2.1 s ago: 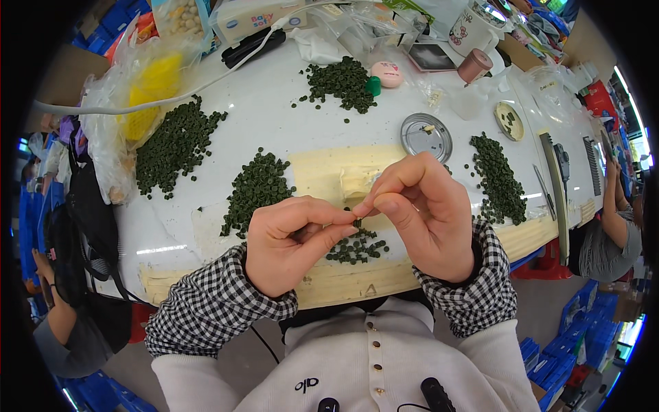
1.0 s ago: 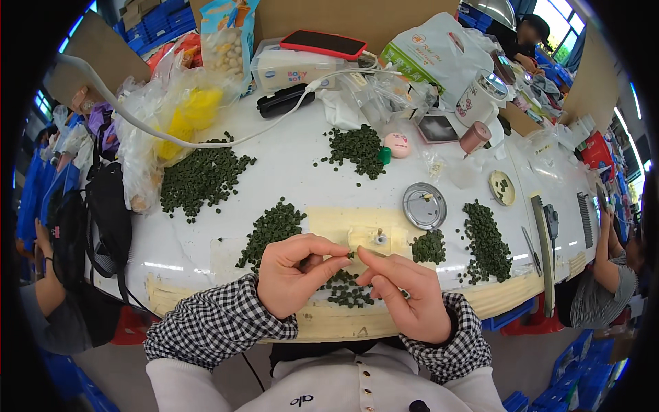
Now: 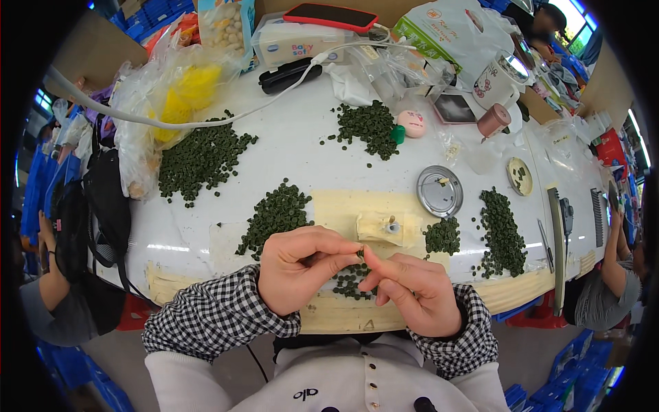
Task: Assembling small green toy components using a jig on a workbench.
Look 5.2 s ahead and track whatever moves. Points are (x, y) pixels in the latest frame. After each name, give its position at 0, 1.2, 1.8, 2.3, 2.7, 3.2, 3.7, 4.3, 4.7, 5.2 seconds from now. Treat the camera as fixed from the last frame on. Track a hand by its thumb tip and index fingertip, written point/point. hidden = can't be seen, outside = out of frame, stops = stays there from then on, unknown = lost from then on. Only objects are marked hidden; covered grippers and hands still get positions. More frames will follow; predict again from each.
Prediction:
small green toy component: (360, 252) (363, 277) hidden hidden hidden hidden hidden hidden hidden hidden
small green toy component: hidden hidden hidden hidden (358, 262) (360, 263) (364, 264) (368, 274) (369, 273) (371, 278)
small green toy half piece: hidden hidden hidden (397, 271) (397, 272) (386, 272) (379, 270) (371, 275) (372, 273) hidden
left hand: (347, 261)/(358, 246) (353, 284)/(360, 271) (352, 258)/(361, 260) (355, 258)/(367, 255) (351, 257)/(367, 255) (350, 261)/(359, 256) (352, 270)/(365, 255) (357, 268)/(368, 273) (357, 266)/(366, 274) (362, 273)/(367, 278)
right hand: (384, 284)/(364, 251) (405, 293)/(411, 286) (407, 286)/(407, 278) (398, 282)/(390, 261) (398, 285)/(390, 261) (386, 283)/(381, 264) (383, 275)/(380, 258) (377, 281)/(374, 261) (377, 282)/(374, 263) (374, 286)/(373, 268)

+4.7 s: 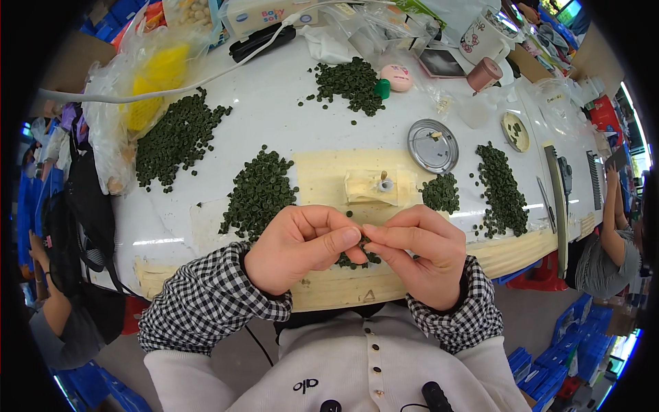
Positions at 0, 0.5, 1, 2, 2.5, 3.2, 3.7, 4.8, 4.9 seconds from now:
needle applicator with tan handle: (384, 176) (384, 176) (384, 176) (384, 176) (384, 176) (384, 176) (383, 173) (384, 207) (386, 207)
small green toy component: (364, 239) (365, 245) (368, 236) (353, 218) (353, 222) (354, 220) (354, 217) (356, 223) (357, 223)
left hand: (349, 232)/(360, 241) (355, 239)/(362, 245) (353, 242)/(362, 230) (338, 230)/(346, 211) (340, 233)/(350, 216) (340, 231)/(349, 215) (341, 227)/(347, 213) (342, 232)/(351, 219) (344, 232)/(352, 218)
right hand: (373, 249)/(367, 227) (370, 253)/(367, 233) (375, 247)/(372, 223) (376, 248)/(363, 218) (375, 250)/(360, 219) (379, 247)/(364, 213) (390, 183)/(394, 164) (384, 210)/(382, 203) (377, 210)/(385, 202)

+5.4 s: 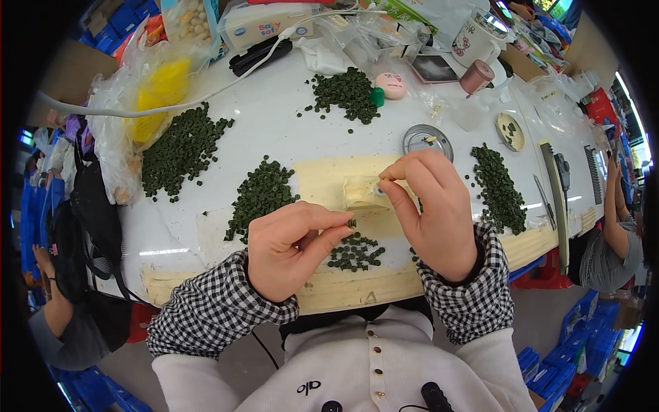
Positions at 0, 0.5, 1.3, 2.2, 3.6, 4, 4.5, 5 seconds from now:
small green toy half piece: hidden hidden hidden hidden hidden (392, 244) (383, 244) (368, 242)
left hand: (336, 235)/(343, 220) (338, 231)/(344, 214) (338, 234)/(347, 218) (341, 236)/(347, 220) (342, 227)/(365, 231) (351, 245)/(360, 241) (345, 239)/(359, 228) (346, 240)/(359, 230)
right hand: (394, 184)/(396, 174) (374, 247)/(359, 215) (374, 250)/(354, 221) (389, 239)/(377, 209) (405, 240)/(406, 228) (395, 254)/(387, 236) (386, 256)/(380, 236) (374, 253)/(373, 238)

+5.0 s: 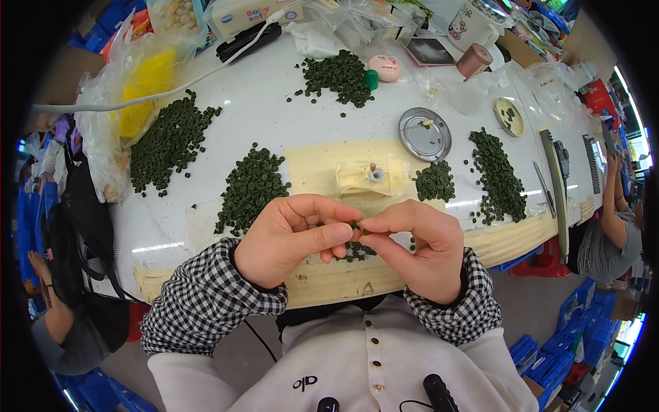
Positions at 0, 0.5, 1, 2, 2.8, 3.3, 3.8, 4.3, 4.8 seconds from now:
needle applicator with tan handle: (373, 168) (373, 168) (373, 168) (373, 168) (373, 168) (373, 168) (373, 168) (376, 197) (376, 196)
small green toy component: (354, 226) (357, 232) (356, 235) (348, 210) (348, 218) (348, 216) (344, 206) (346, 210) (348, 213)
left hand: (340, 229)/(354, 218) (343, 229)/(356, 228) (345, 233)/(353, 234) (332, 223)/(336, 208) (332, 226)/(342, 210) (330, 226)/(339, 213) (331, 218)/(335, 203) (334, 222)/(338, 207) (334, 223)/(339, 208)
right hand: (370, 242)/(368, 226) (367, 238)/(362, 222) (365, 241)/(358, 227) (366, 241)/(355, 212) (368, 243)/(353, 217) (368, 239)/(355, 214) (380, 174)/(385, 155) (379, 195)/(387, 181) (369, 199)/(373, 189)

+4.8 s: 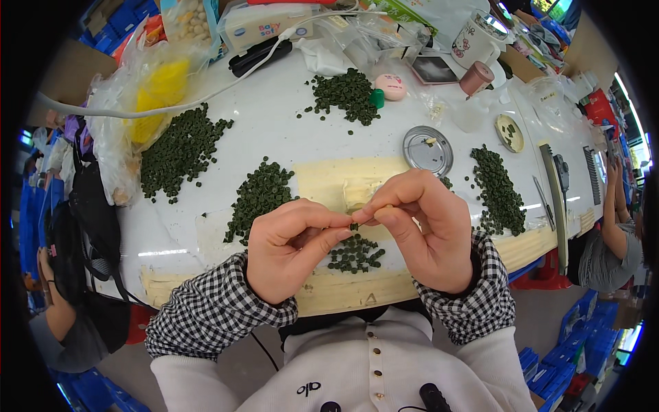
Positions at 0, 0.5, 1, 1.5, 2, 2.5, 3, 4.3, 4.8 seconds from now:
needle applicator with tan handle: (381, 211) (383, 210) (400, 188) (380, 183) stops
small green toy component: (354, 227) (355, 227) (354, 227) (351, 223) (349, 223) (358, 245) hidden hidden hidden
left hand: (341, 236)/(346, 222) (340, 236)/(347, 222) (340, 236)/(347, 222) (337, 233)/(344, 220) (336, 234)/(344, 218) (347, 254)/(351, 242) (341, 232)/(354, 232) (341, 234)/(354, 222) (346, 251)/(353, 233)
right hand: (374, 214)/(378, 205) (375, 214)/(379, 205) (401, 187)/(405, 182) (398, 201)/(396, 183) (374, 253)/(357, 224) (421, 247)/(422, 234) (409, 247)/(418, 243) (384, 236)/(376, 221) (373, 243)/(370, 232)

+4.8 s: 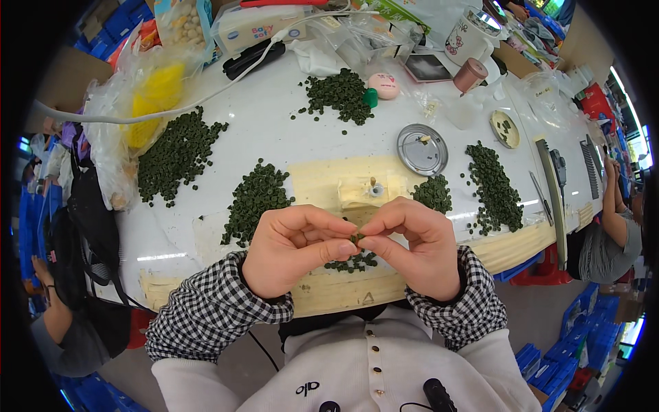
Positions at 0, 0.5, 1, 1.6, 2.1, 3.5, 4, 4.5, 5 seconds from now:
needle applicator with tan handle: (373, 182) (373, 182) (373, 182) (373, 182) (373, 182) (373, 182) (373, 182) (371, 218) (371, 216)
small green toy component: (353, 238) (354, 236) (346, 224) (345, 224) (342, 220) (343, 222) (346, 222) (347, 227) (349, 230)
left hand: (342, 250)/(348, 232) (340, 247)/(346, 234) (332, 236)/(340, 220) (330, 234)/(338, 216) (328, 232)/(333, 216) (331, 235)/(337, 218) (333, 235)/(338, 218) (334, 239)/(339, 224) (337, 239)/(340, 226)
right hand: (368, 243)/(364, 231) (368, 238)/(362, 228) (368, 244)/(354, 224) (369, 250)/(350, 226) (368, 248)/(351, 220) (368, 250)/(351, 221) (381, 186)/(387, 170) (378, 211)/(386, 200) (368, 214)/(373, 205)

